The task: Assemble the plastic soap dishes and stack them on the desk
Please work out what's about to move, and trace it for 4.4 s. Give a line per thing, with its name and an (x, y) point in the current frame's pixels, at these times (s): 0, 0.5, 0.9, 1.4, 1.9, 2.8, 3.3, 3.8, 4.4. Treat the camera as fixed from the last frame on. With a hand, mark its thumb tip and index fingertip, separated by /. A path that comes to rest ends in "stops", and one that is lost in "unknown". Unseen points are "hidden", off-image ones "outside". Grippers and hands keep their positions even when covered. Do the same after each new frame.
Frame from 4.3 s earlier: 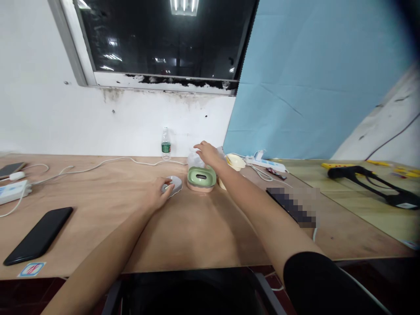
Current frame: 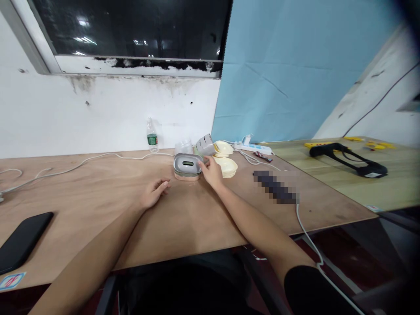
cream soap dish base: (227, 165) (227, 165) (227, 165) (227, 165) (217, 165) (218, 151) (176, 182) (180, 198) (179, 198)
left hand: (167, 182)/(170, 181) (168, 191)/(164, 183) (167, 193)/(163, 183) (167, 193)/(163, 183) (167, 193)/(163, 183) (164, 184)/(161, 177) (163, 182)/(162, 176) (170, 194)/(171, 189) (166, 187)/(165, 176)
right hand: (199, 162)/(203, 158) (198, 169)/(197, 170) (183, 193)/(183, 189) (186, 187)/(186, 183) (210, 166)/(214, 167) (219, 158)/(221, 160) (189, 175)/(192, 186) (190, 187)/(197, 190) (200, 169)/(196, 170)

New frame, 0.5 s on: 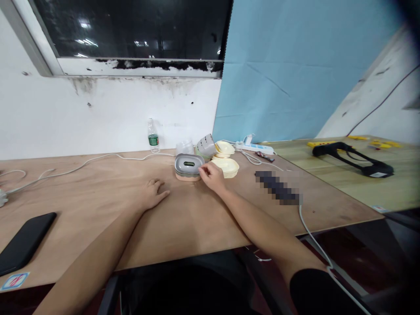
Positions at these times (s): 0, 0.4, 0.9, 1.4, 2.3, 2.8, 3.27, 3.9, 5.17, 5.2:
gray slotted soap dish insert: (188, 164) (188, 164) (188, 164) (188, 164) (188, 164) (188, 164) (188, 164) (190, 162) (182, 198) (182, 198)
cream soap dish base: (226, 165) (226, 165) (226, 165) (219, 166) (220, 151) (177, 182) (181, 198) (181, 199) (182, 208) (182, 208)
left hand: (169, 191)/(166, 184) (169, 194)/(164, 184) (169, 194)/(164, 183) (168, 193)/(164, 183) (166, 185)/(163, 178) (165, 182)/(163, 176) (171, 195)/(172, 190) (168, 187)/(166, 177) (170, 190)/(167, 198) (171, 190)/(167, 197)
right hand: (199, 169)/(198, 170) (184, 193)/(184, 189) (187, 188)/(187, 183) (211, 166)/(215, 167) (221, 158)/(222, 160) (190, 176)/(193, 187) (191, 187)/(199, 190) (201, 169)/(197, 170) (189, 187)/(192, 192) (189, 188)/(192, 192)

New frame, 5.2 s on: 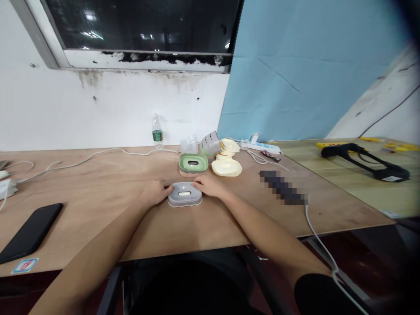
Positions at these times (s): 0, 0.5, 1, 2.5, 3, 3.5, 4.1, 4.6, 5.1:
gray slotted soap dish insert: (185, 194) (184, 193) (183, 193) (184, 193) (183, 192) (169, 180) (160, 175) (138, 162) (139, 162)
clear soap dish lid: (189, 144) (189, 143) (186, 132) (183, 189) (182, 188) (168, 176) (161, 171) (138, 159) (138, 158)
left hand: (174, 186)/(170, 193) (173, 184)/(173, 186) (171, 182)/(170, 176) unknown
right hand: (192, 184)/(195, 188) (193, 141)/(190, 134) (190, 144)/(190, 140) (192, 181)/(198, 192) (191, 183)/(199, 190) (189, 191)/(200, 193) (211, 163)/(217, 170) (236, 151)/(238, 148) (234, 149)/(235, 146)

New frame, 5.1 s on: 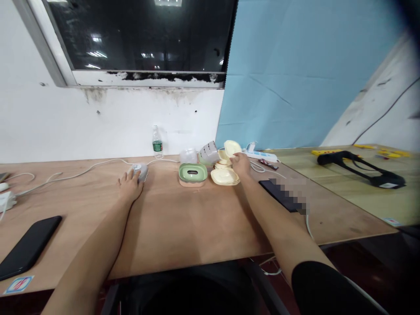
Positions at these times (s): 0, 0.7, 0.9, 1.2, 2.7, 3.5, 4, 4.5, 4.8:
gray slotted soap dish insert: (139, 172) (124, 175) stops
clear soap dish lid: (138, 169) (124, 171) stops
cream soap dish base: (232, 149) (167, 207) (167, 207) (176, 206) (179, 213) (179, 213) (179, 213) hidden hidden
green slotted soap dish insert: (193, 172) (193, 172) (193, 172) (192, 172) (179, 201) stops
clear soap dish lid: (189, 155) (189, 155) (189, 155) (189, 155) (189, 155) (188, 156) (176, 183) (178, 195) (179, 197)
left hand: (143, 180)/(140, 172) (151, 180)/(150, 175) (169, 196)/(168, 188) (174, 223)/(177, 196) (167, 194)/(160, 202) (169, 195)/(162, 204) (166, 186)/(162, 173) (166, 183)/(166, 185) (168, 184)/(168, 191)
right hand: (231, 158)/(232, 156) (187, 206)/(179, 208) (196, 190)/(188, 188) (200, 185)/(194, 179) (187, 190)/(183, 187) (189, 156)/(186, 152) (191, 181)/(191, 174) (190, 190)/(186, 188) (192, 193)/(187, 191)

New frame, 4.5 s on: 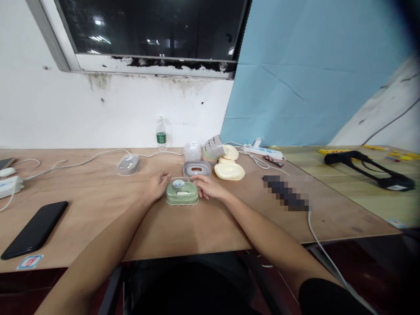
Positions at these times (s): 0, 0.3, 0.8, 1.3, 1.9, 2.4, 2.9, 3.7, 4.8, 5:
green slotted soap dish insert: (182, 193) (182, 193) (182, 193) (182, 192) (181, 191) (152, 173) (127, 157) stops
clear soap dish lid: (182, 187) (182, 188) (182, 189) (182, 189) (181, 187) (151, 169) (127, 154) stops
cream soap dish base: (229, 171) (229, 171) (229, 171) (229, 171) (229, 171) (229, 171) (229, 171) (225, 170) (217, 154) (183, 169)
left hand: (170, 174)/(170, 176) (172, 175)/(171, 183) (175, 183)/(174, 185) (175, 184)/(171, 188) (172, 204)/(177, 178) unknown
right hand: (194, 183)/(189, 180) (195, 185)/(190, 183) (194, 186)/(190, 187) (193, 184)/(190, 186) (191, 187)/(188, 186) (190, 190)/(189, 183) (190, 192)/(188, 184) (221, 169)/(222, 168) (211, 168)/(210, 171) (196, 177)/(196, 179)

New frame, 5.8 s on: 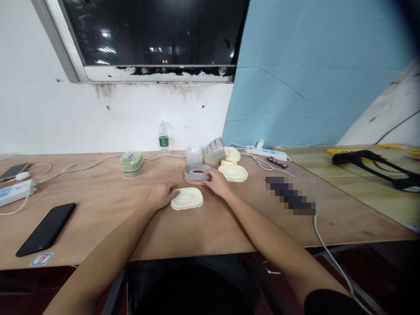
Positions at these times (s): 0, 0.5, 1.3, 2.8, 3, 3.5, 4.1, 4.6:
cream soap dish base: (183, 194) (184, 207) (184, 207) (184, 207) (184, 207) hidden hidden hidden
gray slotted soap dish insert: (198, 172) (184, 180) (190, 199) (185, 194) (185, 194) (187, 195) (184, 194) (183, 193)
clear soap dish lid: (194, 152) (194, 152) (194, 152) (183, 173) (184, 174) (187, 190) (184, 190) (183, 188)
right hand: (204, 181)/(204, 177) (194, 187)/(193, 177) (196, 186)/(193, 187) (194, 171)/(198, 173) (197, 176)/(200, 184) (196, 183)/(199, 195) (195, 184)/(200, 195) (192, 190)/(202, 192)

